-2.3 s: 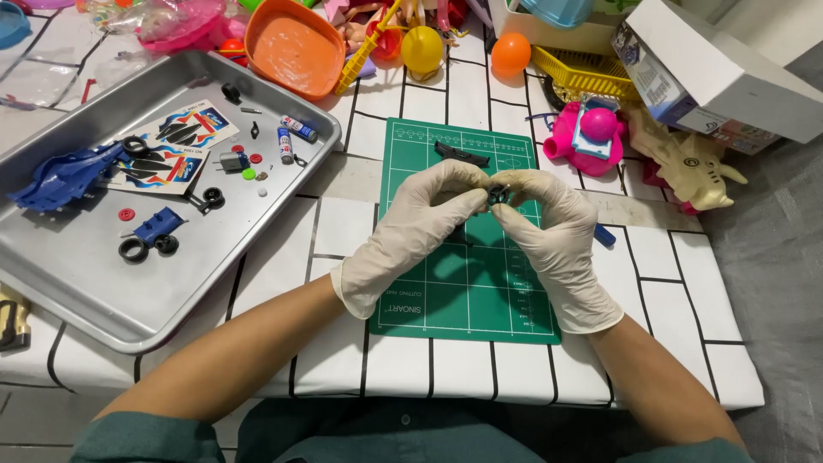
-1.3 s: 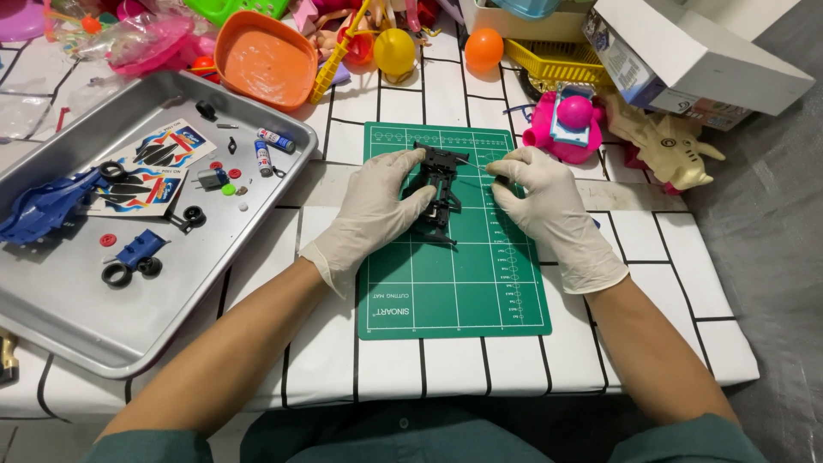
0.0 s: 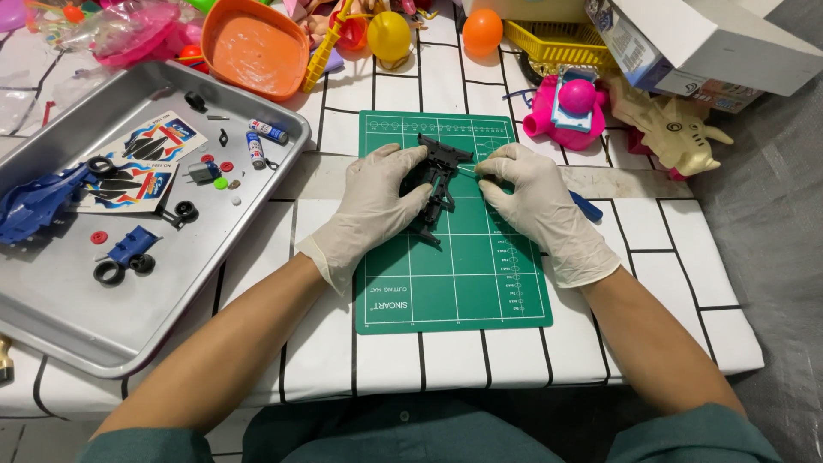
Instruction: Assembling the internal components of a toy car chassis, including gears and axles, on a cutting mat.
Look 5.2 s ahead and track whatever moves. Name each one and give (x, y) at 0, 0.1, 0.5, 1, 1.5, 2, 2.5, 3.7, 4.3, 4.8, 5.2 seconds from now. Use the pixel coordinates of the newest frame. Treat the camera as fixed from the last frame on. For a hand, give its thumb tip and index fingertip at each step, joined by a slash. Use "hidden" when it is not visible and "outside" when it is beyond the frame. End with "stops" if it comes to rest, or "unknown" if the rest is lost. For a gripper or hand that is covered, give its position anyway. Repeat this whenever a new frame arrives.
black toy car chassis: (435, 188) (435, 188) (445, 196) (447, 197) (446, 198) (447, 196) (439, 207) (445, 214) stops
black wheel with metal axle: (486, 177) (486, 178) (483, 178) (484, 175) hidden hidden hidden hidden (473, 179) (469, 182) hidden
left hand: (428, 189)/(428, 150) (428, 190)/(428, 148) (439, 194)/(435, 149) (442, 197)/(436, 149) (445, 196)/(436, 150) (441, 195)/(435, 152) (420, 161)/(414, 150) (433, 172)/(425, 157) (435, 174)/(425, 159) (433, 174)/(427, 156) (422, 163)/(428, 156)
right hand: (481, 183)/(475, 171) (481, 183)/(474, 171) (477, 183)/(470, 169) (474, 178)/(470, 166) (475, 178)/(469, 169) (475, 178)/(469, 170) (469, 177)/(462, 170) (466, 180)/(461, 175) (464, 184)/(462, 168) (461, 192)/(461, 171) (462, 187)/(457, 175)

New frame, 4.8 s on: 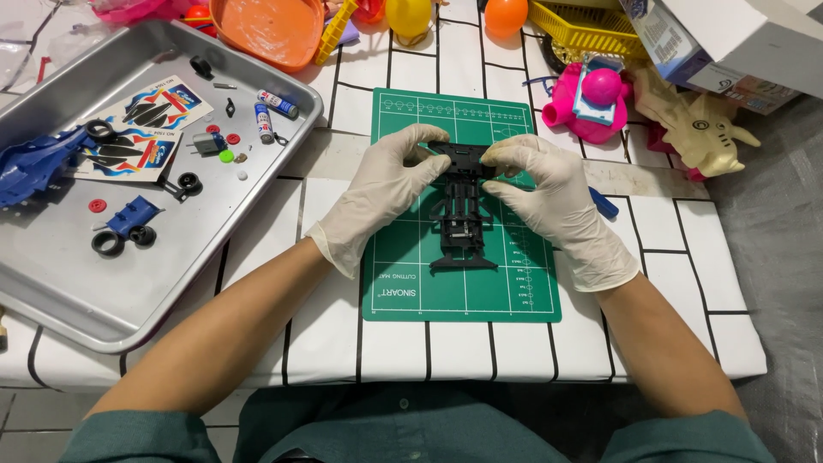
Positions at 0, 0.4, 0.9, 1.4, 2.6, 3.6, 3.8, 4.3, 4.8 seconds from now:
small black wheel hub: (190, 183) (190, 183) (190, 183) (190, 183) (432, 136) (430, 157) stops
left hand: (453, 161)/(447, 141) (442, 148)/(447, 141) (437, 143)/(439, 127) (209, 132)/(215, 132) (429, 137)/(439, 118) (431, 164)/(435, 143) stops
right hand: (480, 181)/(483, 159) (482, 176)/(479, 163) (478, 181)/(472, 174) (481, 187)/(470, 174) (497, 169)/(490, 158) (486, 169)/(480, 160) stops

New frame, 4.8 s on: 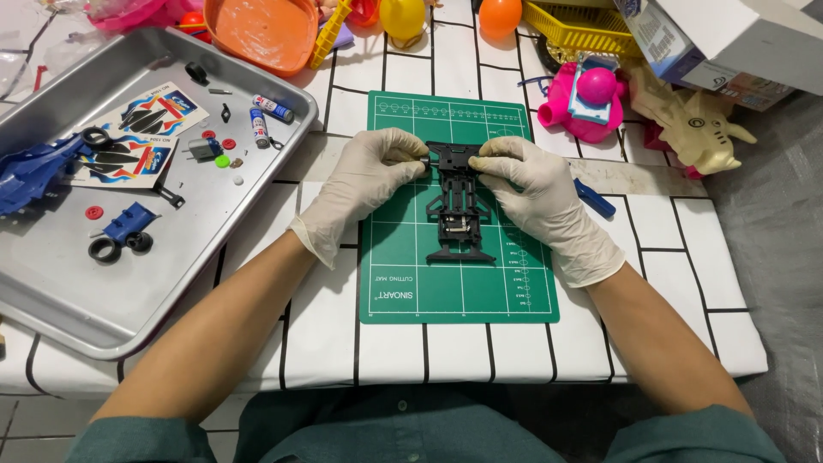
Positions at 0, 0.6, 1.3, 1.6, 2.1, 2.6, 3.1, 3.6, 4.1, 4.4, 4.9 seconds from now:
left hand: (429, 168)/(428, 150) (429, 169)/(428, 150) (430, 175)/(433, 155) (432, 179)/(436, 157) (432, 176)/(436, 157) (434, 174)/(437, 157) (435, 179)/(439, 160) (435, 182)/(438, 162) (435, 177)/(439, 159) (430, 178)/(437, 159) (429, 184)/(436, 169)

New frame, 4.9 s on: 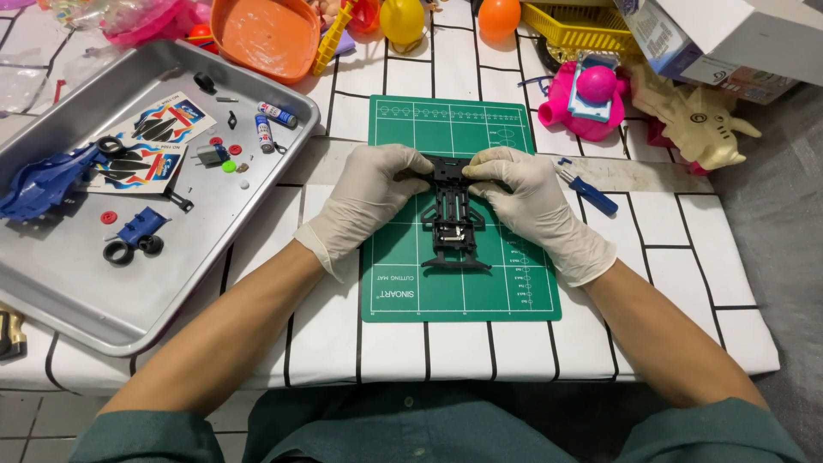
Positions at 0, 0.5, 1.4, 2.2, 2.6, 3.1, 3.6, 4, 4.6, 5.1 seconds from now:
black toy car chassis: (451, 212) (454, 212) (451, 213) (455, 210) (453, 205) (461, 209) (494, 206) (506, 200) (500, 203) (496, 205)
black wheel with metal axle: hidden hidden hidden hidden hidden (492, 173) (517, 160) (535, 157) (531, 161) (528, 163)
small black wheel hub: hidden hidden (423, 183) (429, 171) (440, 168) (455, 164) (472, 160) (475, 165) hidden hidden
black rubber tire: (111, 147) (111, 147) hidden hidden hidden hidden hidden (450, 158) (466, 167) (465, 165)
left hand: (427, 184)/(432, 169) (428, 182)/(433, 170) (153, 125)/(147, 116) (278, 115)/(284, 103) (426, 134)/(425, 137) (454, 149)/(450, 152) (464, 158)/(466, 146) (457, 170)/(457, 146) (466, 182)/(461, 156) (465, 179)/(459, 152)
right hand: (467, 179)/(465, 171) (465, 182)/(465, 173) (468, 192)/(463, 173) (471, 188)/(472, 172) (473, 181)/(474, 167) (487, 155)/(493, 119) (453, 169)/(466, 149) (469, 165)/(483, 145) (463, 171)/(481, 149) (460, 168)/(479, 147)

